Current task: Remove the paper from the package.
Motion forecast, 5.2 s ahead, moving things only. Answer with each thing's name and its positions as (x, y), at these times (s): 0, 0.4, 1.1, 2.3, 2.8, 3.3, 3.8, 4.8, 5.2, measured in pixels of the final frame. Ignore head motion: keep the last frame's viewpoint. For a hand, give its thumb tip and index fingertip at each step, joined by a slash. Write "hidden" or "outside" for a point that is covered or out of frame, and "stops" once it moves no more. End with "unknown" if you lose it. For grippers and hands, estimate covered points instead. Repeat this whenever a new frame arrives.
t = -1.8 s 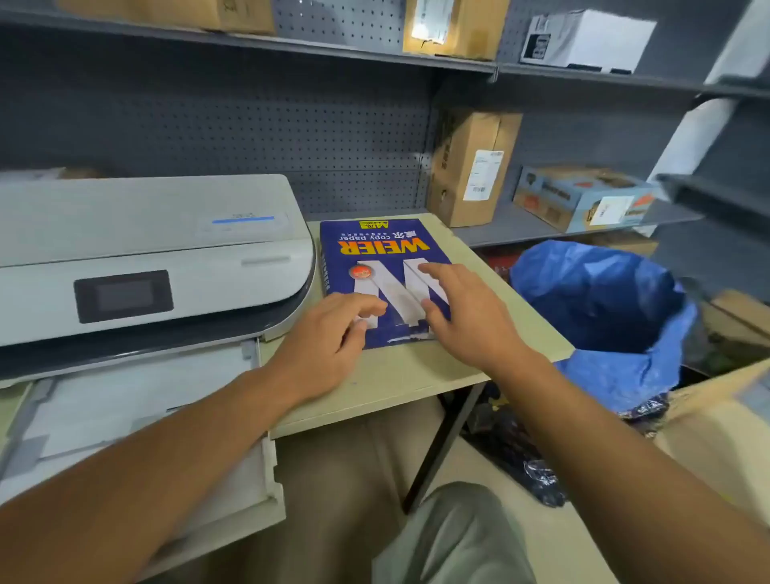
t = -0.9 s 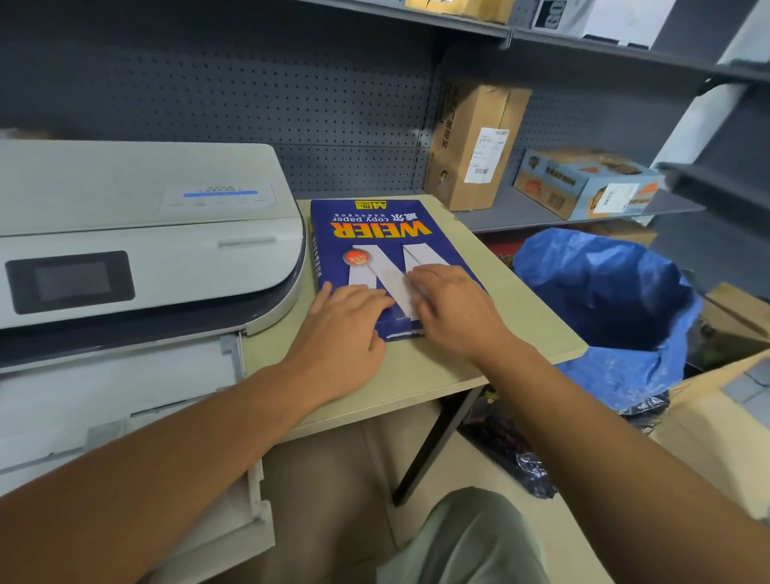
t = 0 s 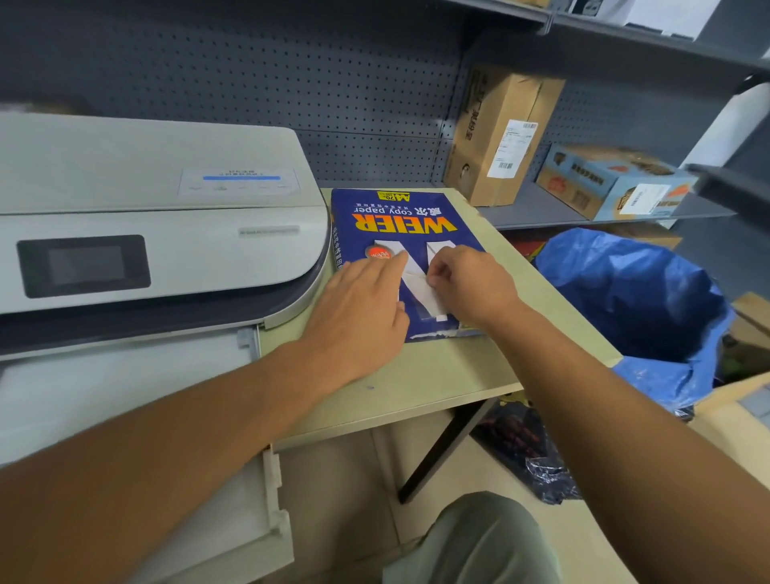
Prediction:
blue copy paper package: (403, 253) (402, 256) (405, 263) (412, 266) (415, 270) (417, 275) (417, 271) (427, 275) (430, 275)
left hand: (395, 301)/(399, 255) (387, 299)/(390, 251) (389, 307)/(396, 265) (397, 301)/(400, 294) (410, 319)/(416, 289) (420, 347)/(430, 299) (418, 326)/(439, 302) (440, 353)/(435, 307) (419, 303)/(418, 303)
right hand: (434, 271)/(431, 275) (440, 269)/(435, 271) (456, 296)/(451, 301) (482, 335)/(474, 326) (503, 402)/(498, 406) (497, 351)/(474, 348) (461, 348)/(458, 353) (468, 356)/(468, 313) (482, 343)/(478, 308)

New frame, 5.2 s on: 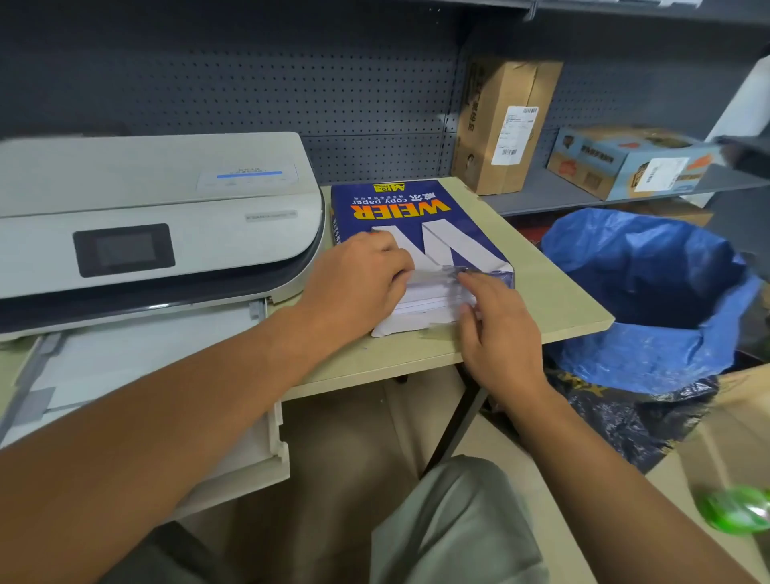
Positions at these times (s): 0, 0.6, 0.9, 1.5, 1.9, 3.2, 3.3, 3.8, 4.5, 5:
white paper sheet: hidden hidden hidden hidden hidden (418, 289) (421, 292) (459, 320) (467, 372) (458, 449)
left hand: (404, 269)/(404, 271) (406, 275)/(407, 270) (402, 269)/(404, 268) (401, 268)/(405, 266) (398, 263)/(405, 263) (394, 267)/(406, 262) (396, 266)/(409, 260) (392, 310)/(390, 301) (385, 401)/(413, 375) (342, 492)/(392, 458)
right hand: (467, 306)/(464, 275) (480, 312)/(482, 278) (438, 295)/(428, 289) (445, 282)/(441, 288) (443, 275)/(435, 273) (448, 296)/(441, 291) (447, 303)/(441, 295) (479, 335)/(470, 322) (652, 399)/(618, 362) (540, 448)/(506, 419)

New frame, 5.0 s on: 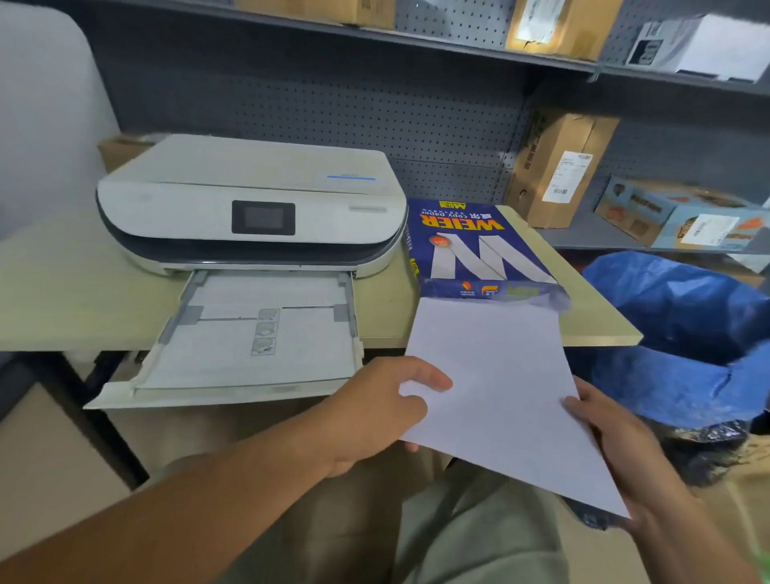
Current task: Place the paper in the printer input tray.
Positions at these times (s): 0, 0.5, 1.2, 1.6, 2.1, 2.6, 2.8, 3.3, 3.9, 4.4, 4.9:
white paper sheet: (499, 391) (473, 420) (242, 443) (227, 479) (212, 487) (218, 448) (215, 439) (217, 408) (224, 375) (235, 347) (248, 335)
left hand: (412, 400)/(450, 384) (328, 478)/(386, 427) (75, 554)/(127, 434) unknown
right hand: (564, 407)/(538, 382) (559, 478)/(548, 404) (356, 439)/(329, 385) (325, 486)/(299, 428) (337, 482)/(300, 443) (317, 539)/(344, 431) outside/(307, 489) (302, 572)/(310, 469) (310, 488)/(318, 432) (312, 438)/(323, 397) (323, 412)/(335, 376)

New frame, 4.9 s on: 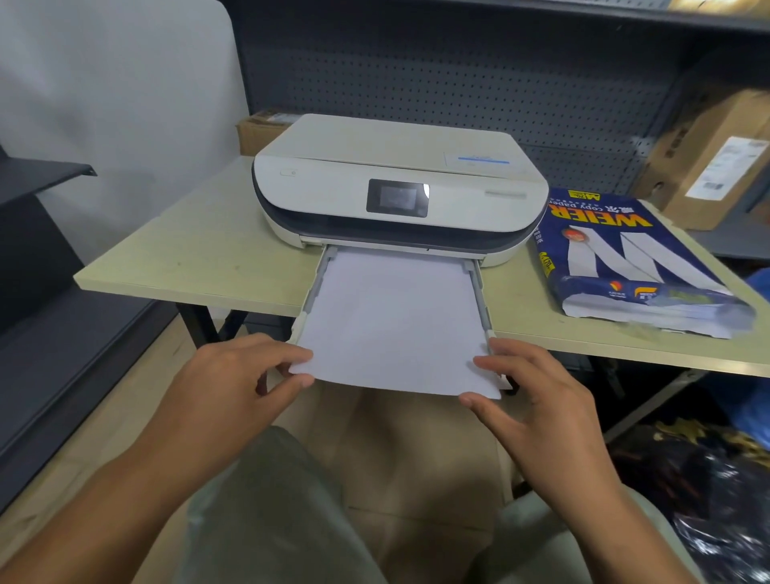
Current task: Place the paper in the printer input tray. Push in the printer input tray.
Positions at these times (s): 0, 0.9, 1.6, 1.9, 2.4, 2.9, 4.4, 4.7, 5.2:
left hand: (309, 379)/(313, 357) (315, 357)/(313, 320) (320, 343)/(319, 302) (319, 343)/(316, 301) (323, 342)/(322, 300) (325, 340)/(318, 298) (315, 296)/(319, 275) (314, 298)/(319, 275) (316, 307)/(320, 276)
right hand: (464, 405)/(475, 370) (463, 371)/(478, 324) (457, 358)/(479, 309) (460, 359)/(484, 314) (464, 359)/(492, 308) (463, 355)/(491, 306) (480, 308)/(481, 295) (477, 307)/(480, 294) (474, 317)/(480, 293)

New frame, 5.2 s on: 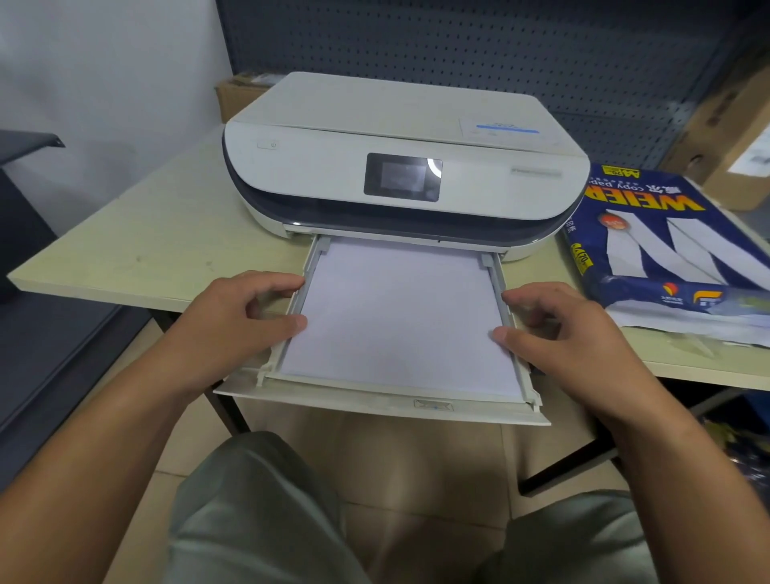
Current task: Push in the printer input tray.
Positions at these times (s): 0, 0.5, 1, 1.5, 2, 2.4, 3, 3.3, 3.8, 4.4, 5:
white paper sheet: (402, 311) (402, 311) (402, 311) (402, 311) (402, 311) (402, 311) (400, 292) (402, 280) (402, 265) (403, 251) hidden
printer input tray: (399, 324) (399, 324) (399, 324) (399, 324) (399, 324) (401, 325) (397, 305) (399, 292) (401, 276) (402, 259) (405, 247)
left hand: (302, 315)/(307, 276) (298, 316)/(304, 276) (296, 314)/(304, 275) (297, 352)/(305, 294) (280, 413)/(283, 331) (280, 405)/(281, 336) (294, 361)/(282, 297) (307, 335)/(285, 264) (321, 293)/(305, 224) (332, 256)/(331, 179) (338, 244)/(342, 186)
right hand: (497, 329)/(504, 297) (497, 333)/(503, 296) (498, 330)/(501, 293) (497, 338)/(502, 286) (501, 431)/(507, 332) (508, 434)/(515, 340) (492, 386)/(511, 329) (486, 352)/(512, 311) (478, 312)/(527, 238) (469, 276)/(515, 187) (471, 252)/(511, 172)

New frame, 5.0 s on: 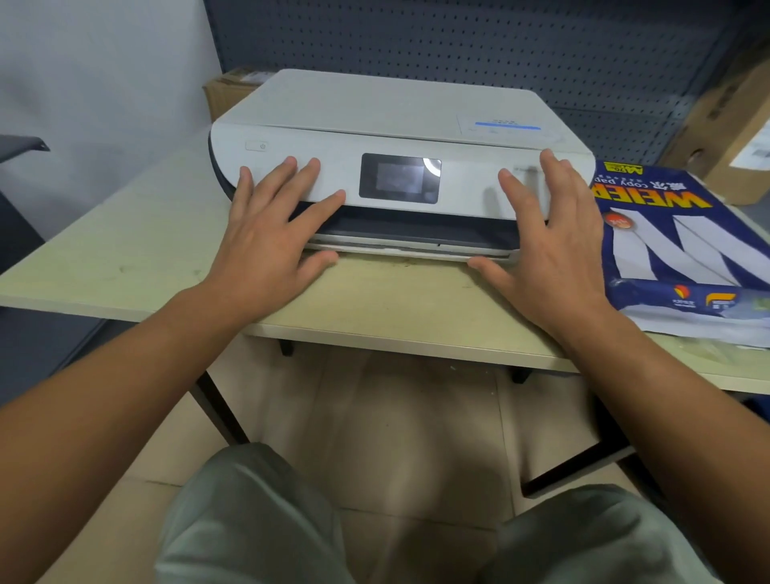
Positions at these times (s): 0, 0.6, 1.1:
left hand: (332, 249)/(335, 188) (319, 233)/(330, 188) (324, 234)/(331, 174)
right hand: (472, 256)/(513, 171) (474, 247)/(509, 176) (474, 265)/(497, 177)

